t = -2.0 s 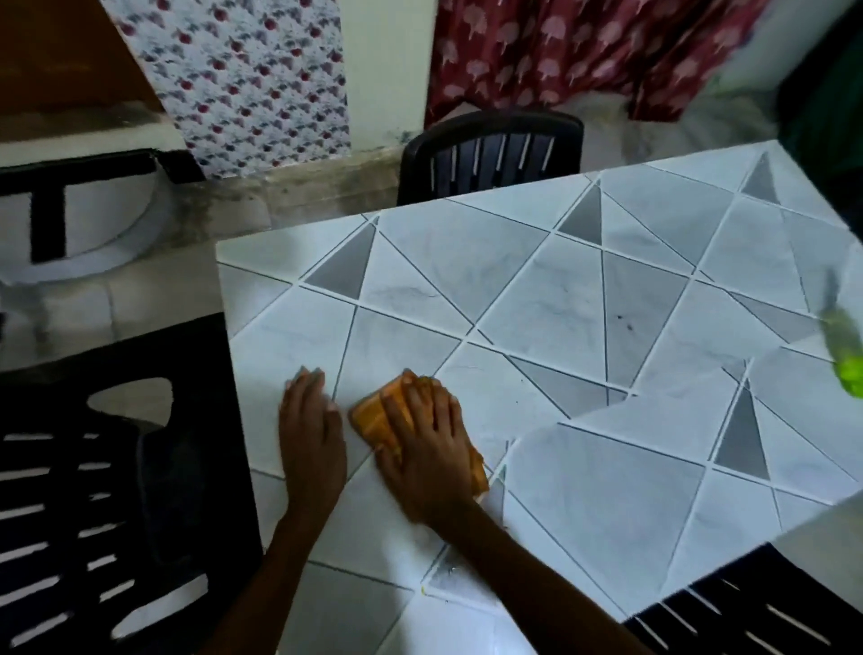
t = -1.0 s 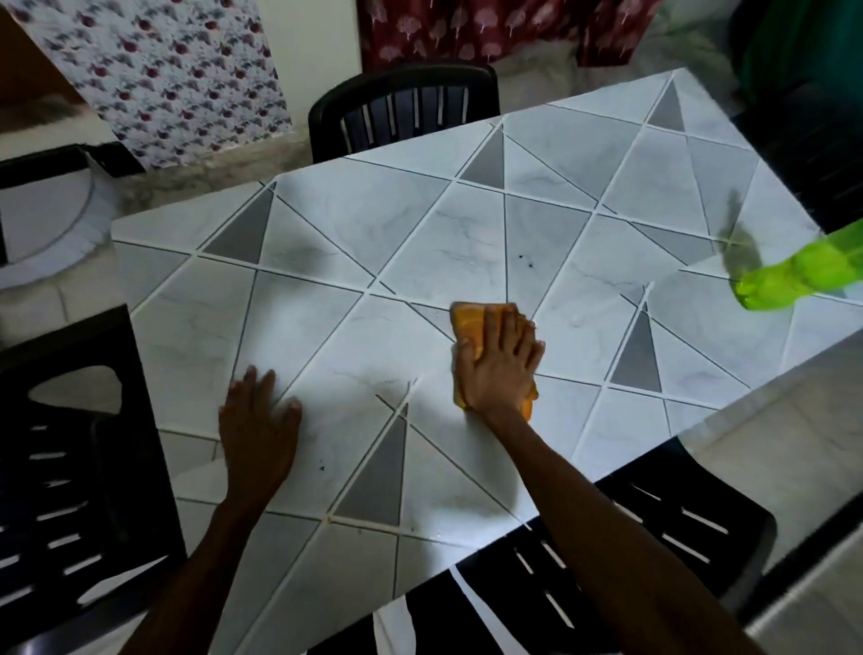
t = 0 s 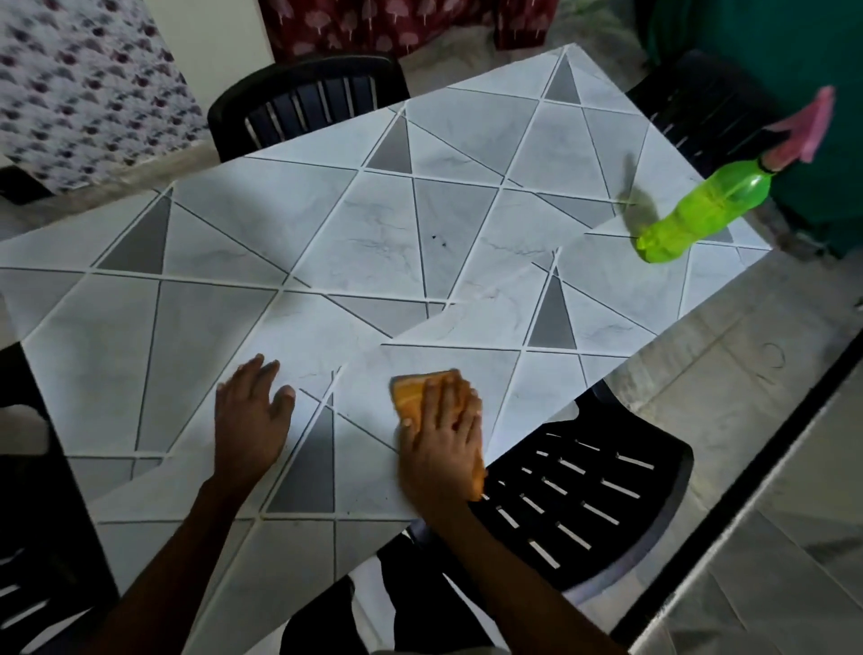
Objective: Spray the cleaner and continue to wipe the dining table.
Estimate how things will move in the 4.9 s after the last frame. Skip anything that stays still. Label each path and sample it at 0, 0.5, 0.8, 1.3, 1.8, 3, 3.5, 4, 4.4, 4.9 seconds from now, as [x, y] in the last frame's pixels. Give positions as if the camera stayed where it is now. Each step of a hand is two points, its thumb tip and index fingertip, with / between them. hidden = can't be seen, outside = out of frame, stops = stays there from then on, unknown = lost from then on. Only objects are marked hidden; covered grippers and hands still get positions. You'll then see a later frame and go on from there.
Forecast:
orange cloth: [434, 425] [494, 383] [437, 441] [435, 429] [391, 423] [260, 526] [196, 594] [217, 611] [261, 499] [441, 440]
left hand: [286, 389]/[275, 369] [266, 408]/[255, 383] [264, 408]/[255, 384] [259, 413]/[251, 387] [219, 462]/[209, 437] [155, 615]/[123, 584] [76, 640]/[58, 612] [101, 622]/[115, 587] [136, 588]/[133, 557] [206, 571]/[189, 534]
right hand: [410, 419]/[440, 385] [483, 368]/[508, 347] [418, 440]/[436, 402] [412, 424]/[431, 388] [372, 427]/[375, 387] [257, 554]/[221, 527] [177, 633]/[144, 592] [190, 651]/[171, 605] [237, 515]/[233, 473] [420, 438]/[420, 406]

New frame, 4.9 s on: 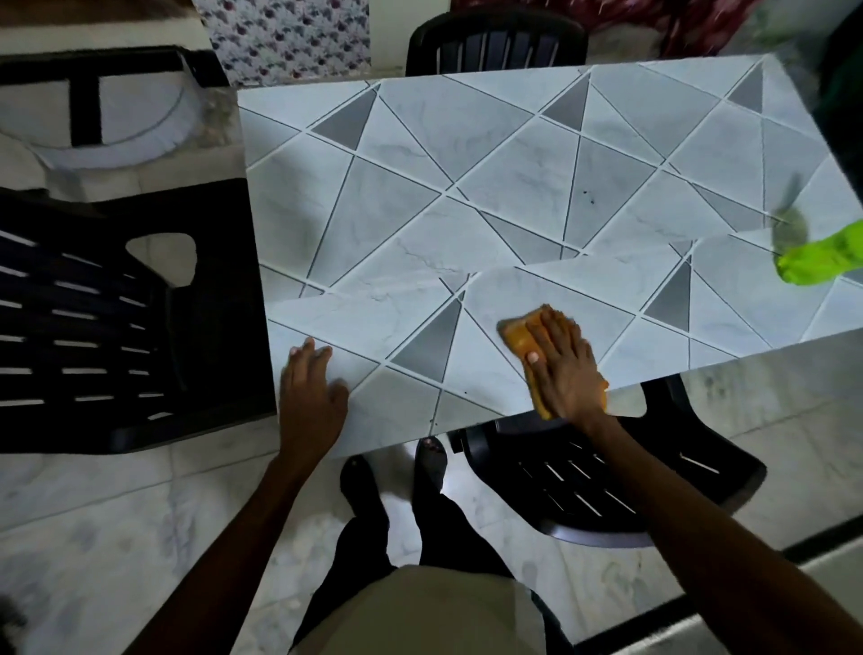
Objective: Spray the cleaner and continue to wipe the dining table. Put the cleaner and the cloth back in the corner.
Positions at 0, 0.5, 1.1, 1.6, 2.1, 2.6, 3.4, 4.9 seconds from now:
orange cloth: [546, 359] [458, 407] [382, 429] [521, 400] [330, 460] [399, 432] [631, 582] outside
left hand: [337, 385]/[327, 356] [325, 376]/[326, 353] [323, 380]/[324, 350] [314, 385]/[323, 353] [293, 386]/[313, 358] [287, 398]/[311, 367] [612, 485]/[599, 511] outside
right hand: [533, 349]/[532, 328] [452, 429]/[433, 396] [384, 458]/[351, 429] [514, 421]/[501, 382] [324, 482]/[300, 453] [398, 449]/[374, 416] [643, 521]/[620, 507] outside

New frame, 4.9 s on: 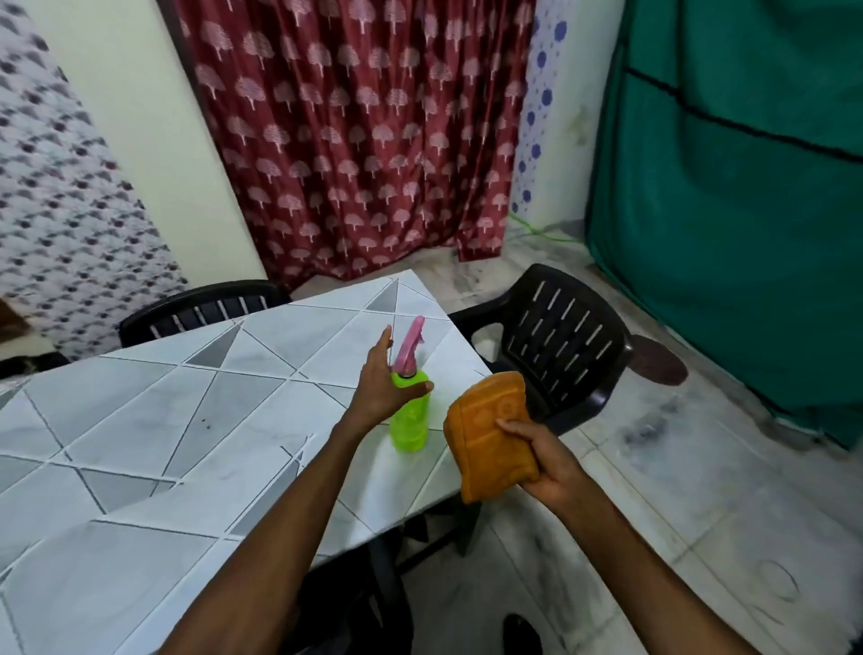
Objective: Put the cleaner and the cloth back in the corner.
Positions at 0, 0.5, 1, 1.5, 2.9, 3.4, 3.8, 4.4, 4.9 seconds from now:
orange cloth: [489, 435] [482, 375] [375, 459] outside hidden hidden hidden hidden hidden
green spray bottle with pink nozzle: [410, 398] [407, 402] [308, 532] outside hidden hidden hidden hidden hidden
left hand: [435, 385]/[386, 332] [427, 350]/[415, 306] [289, 487]/[229, 454] unknown
right hand: [494, 425]/[492, 412] [484, 357]/[473, 360] [382, 443]/[361, 452] outside unknown

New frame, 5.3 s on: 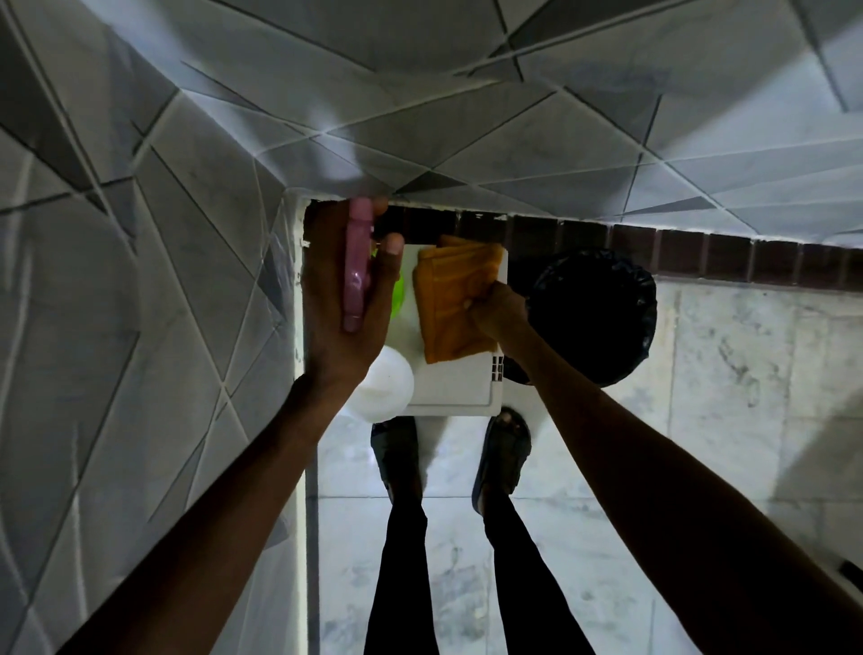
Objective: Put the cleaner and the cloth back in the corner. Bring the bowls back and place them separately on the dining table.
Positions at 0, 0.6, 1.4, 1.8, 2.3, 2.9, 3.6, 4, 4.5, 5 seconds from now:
white bowl: [380, 384] [380, 384] [400, 424] outside hidden hidden hidden hidden hidden hidden
white bowl: hidden hidden [400, 428] outside hidden hidden hidden hidden hidden hidden
left hand: [395, 239]/[372, 216] [416, 308]/[347, 215] [357, 427]/[353, 410] outside unknown
right hand: [467, 296]/[479, 290] [478, 346]/[479, 343] [444, 424]/[443, 415] outside unknown

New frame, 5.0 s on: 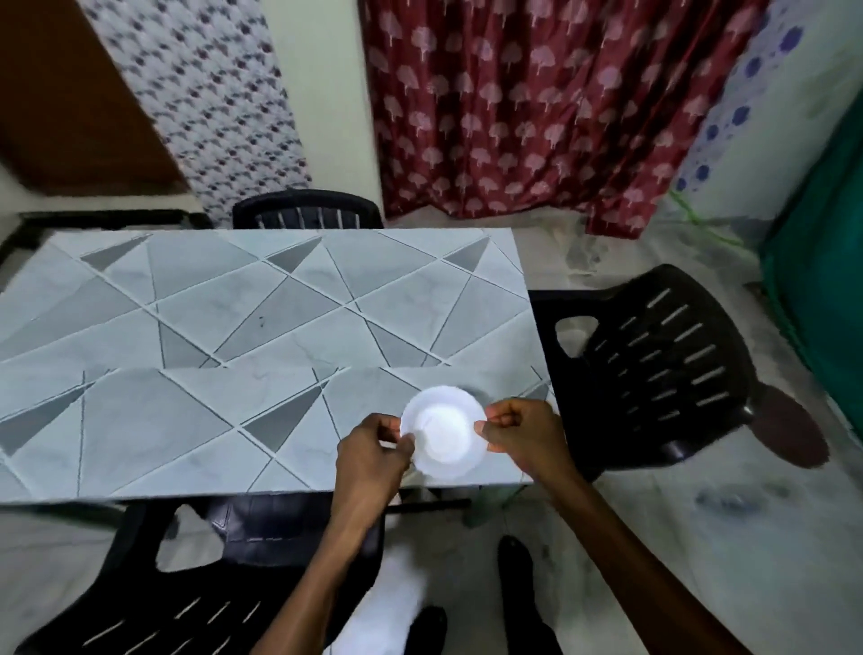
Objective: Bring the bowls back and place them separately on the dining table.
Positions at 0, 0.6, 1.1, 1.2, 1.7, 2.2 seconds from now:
white bowl: [444, 431] [395, 372] [273, 336] [252, 327] [216, 302] [230, 284]
white bowl: [444, 434] [397, 375] [274, 337] [253, 329] [216, 304] [207, 307]
left hand: [409, 437]/[403, 433] [377, 385]/[370, 390] [256, 347]/[256, 352] [234, 334]/[234, 344] [197, 313]/[197, 318] [180, 309]/[199, 323]
right hand: [475, 429]/[486, 423] [418, 359]/[421, 349] [296, 330]/[300, 320] [277, 323]/[280, 314] [240, 299]/[242, 291] [255, 282]/[255, 278]

